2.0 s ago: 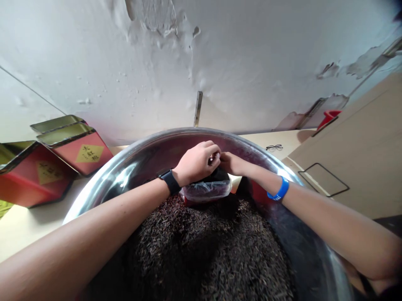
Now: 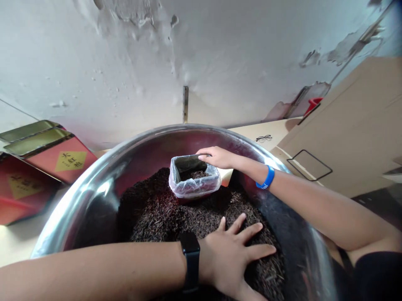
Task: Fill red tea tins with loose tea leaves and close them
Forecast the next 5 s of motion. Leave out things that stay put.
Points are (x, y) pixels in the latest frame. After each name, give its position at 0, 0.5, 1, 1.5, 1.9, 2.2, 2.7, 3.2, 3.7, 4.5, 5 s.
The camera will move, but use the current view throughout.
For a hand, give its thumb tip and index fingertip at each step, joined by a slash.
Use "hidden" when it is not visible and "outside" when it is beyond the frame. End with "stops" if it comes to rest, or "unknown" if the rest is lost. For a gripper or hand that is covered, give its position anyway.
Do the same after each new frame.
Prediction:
handful of dark tea leaves: hidden hidden hidden (261, 270) (259, 266) (262, 247) (208, 144) (201, 142) stops
left hand: outside/(277, 246) outside/(276, 255) outside/(272, 261) (276, 298)/(263, 261) (273, 296)/(261, 257) (273, 270)/(266, 237) (216, 151)/(219, 142) (207, 145)/(209, 138) stops

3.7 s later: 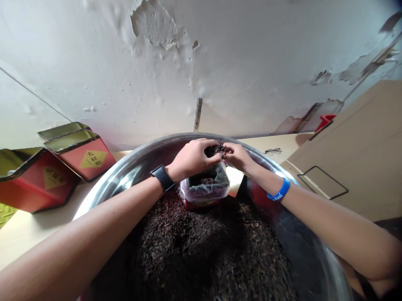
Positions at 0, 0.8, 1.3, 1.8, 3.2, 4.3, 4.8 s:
left hand: (221, 155)/(221, 148) (221, 155)/(221, 148) (221, 154)/(222, 146) (221, 155)/(221, 148) (219, 156)/(220, 151) (222, 161)/(221, 157) (224, 160)/(223, 157)
right hand: (225, 157)/(224, 155) (222, 155)/(218, 157) (218, 151)/(215, 155) (229, 147)/(223, 147) (217, 150)/(216, 148) (210, 169)/(209, 161) (209, 169)/(208, 161)

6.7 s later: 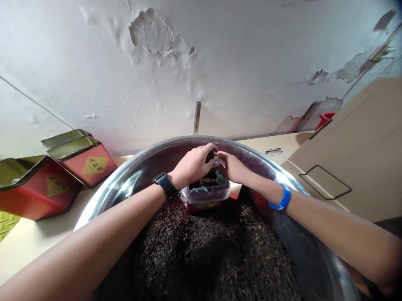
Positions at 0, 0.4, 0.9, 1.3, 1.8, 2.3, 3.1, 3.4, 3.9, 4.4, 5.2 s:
left hand: (216, 159)/(218, 153) (212, 160)/(219, 151) (222, 159)/(218, 165) (223, 167)/(225, 162) (229, 183)/(237, 182) outside/(270, 275) outside/(265, 294) outside/(264, 299) outside outside (243, 234)/(257, 204)
right hand: (219, 165)/(209, 159) (220, 159)/(211, 155) (217, 158)/(212, 157) (223, 156)/(214, 155) (225, 150)/(217, 151) (218, 153)/(213, 153) (212, 162)/(207, 162) stops

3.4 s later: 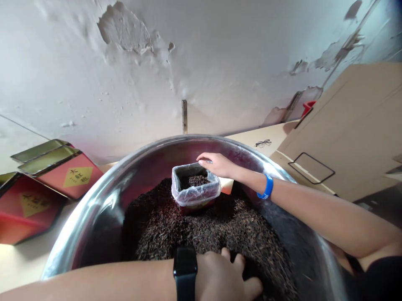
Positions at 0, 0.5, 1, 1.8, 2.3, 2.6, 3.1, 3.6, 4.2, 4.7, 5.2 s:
handful of dark tea leaves: hidden hidden hidden (235, 210) (207, 168) (198, 163) (196, 163) stops
left hand: outside/(259, 290) outside/(255, 296) outside/(248, 300) (232, 231)/(244, 199) (211, 183)/(217, 165) (201, 175)/(203, 161) (198, 174)/(199, 164) stops

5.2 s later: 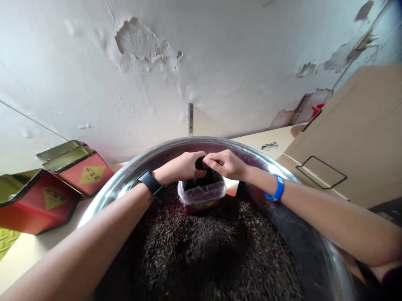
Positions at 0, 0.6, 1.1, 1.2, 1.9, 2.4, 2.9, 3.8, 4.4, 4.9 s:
handful of dark tea leaves: hidden hidden hidden hidden hidden hidden (219, 172) (196, 173) hidden hidden
left hand: (204, 173)/(206, 167) (207, 168)/(209, 163) (211, 152)/(210, 164) (210, 150)/(212, 162) outside/(272, 287) outside (220, 178)/(228, 175) (198, 163)/(201, 169) (188, 170)/(194, 174) (193, 163)/(190, 170)
right hand: (207, 164)/(207, 169) (213, 152)/(218, 162) (213, 148)/(207, 148) (214, 148)/(206, 147) (213, 151)/(205, 151) (213, 151)/(205, 151) (211, 153)/(206, 158) (217, 173)/(203, 181) (215, 176)/(197, 183) (201, 269)/(179, 258)

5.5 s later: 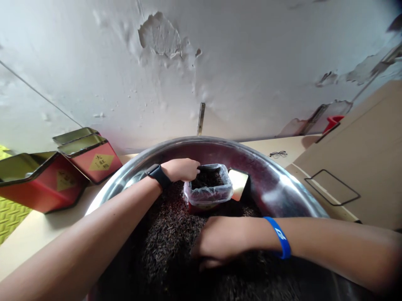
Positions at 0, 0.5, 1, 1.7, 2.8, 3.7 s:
red tea tin with plastic liner: (208, 189) (208, 189) (208, 189) (208, 189) (207, 194) (202, 195)
handful of dark tea leaves: (197, 263) (202, 173) hidden hidden hidden hidden
left hand: (200, 173)/(196, 174) (200, 177)/(198, 177) (203, 182)/(199, 175) (207, 181)/(201, 174) (209, 163)/(201, 176) (208, 162)/(201, 175)
right hand: (205, 277)/(203, 261) (204, 185)/(201, 183) (190, 278)/(176, 247) outside/(198, 280) (209, 175)/(213, 180) (199, 201)/(201, 196)

